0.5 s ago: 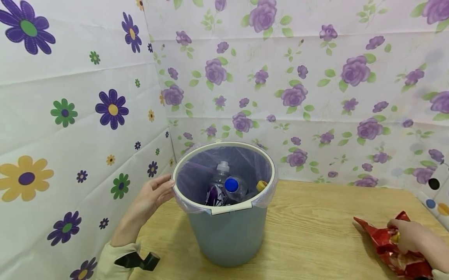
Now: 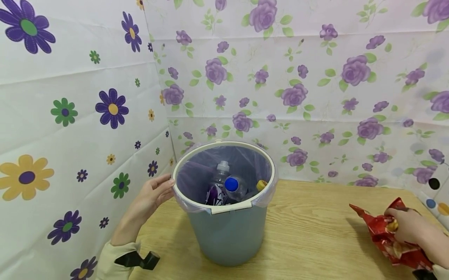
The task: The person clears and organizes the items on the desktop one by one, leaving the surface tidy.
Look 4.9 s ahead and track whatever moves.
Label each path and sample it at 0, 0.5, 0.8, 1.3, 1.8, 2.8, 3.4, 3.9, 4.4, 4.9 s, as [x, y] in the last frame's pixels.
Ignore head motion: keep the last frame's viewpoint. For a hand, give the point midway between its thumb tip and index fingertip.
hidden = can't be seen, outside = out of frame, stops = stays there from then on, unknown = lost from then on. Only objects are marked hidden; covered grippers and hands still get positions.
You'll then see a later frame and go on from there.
crumpled red snack bag: hidden hidden [377, 211] [364, 192] [357, 180] [339, 158] [323, 148] [305, 143] [286, 140] [266, 139]

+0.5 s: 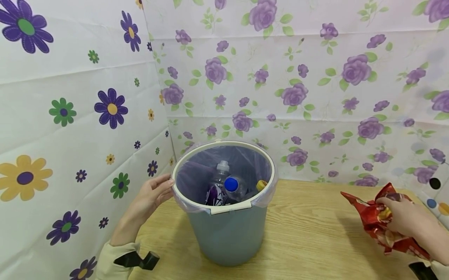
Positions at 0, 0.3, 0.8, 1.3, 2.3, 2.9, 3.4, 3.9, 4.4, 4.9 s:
crumpled red snack bag: hidden [378, 211] [365, 192] [357, 180] [339, 158] [323, 148] [304, 144] [285, 140] [266, 139] [243, 149]

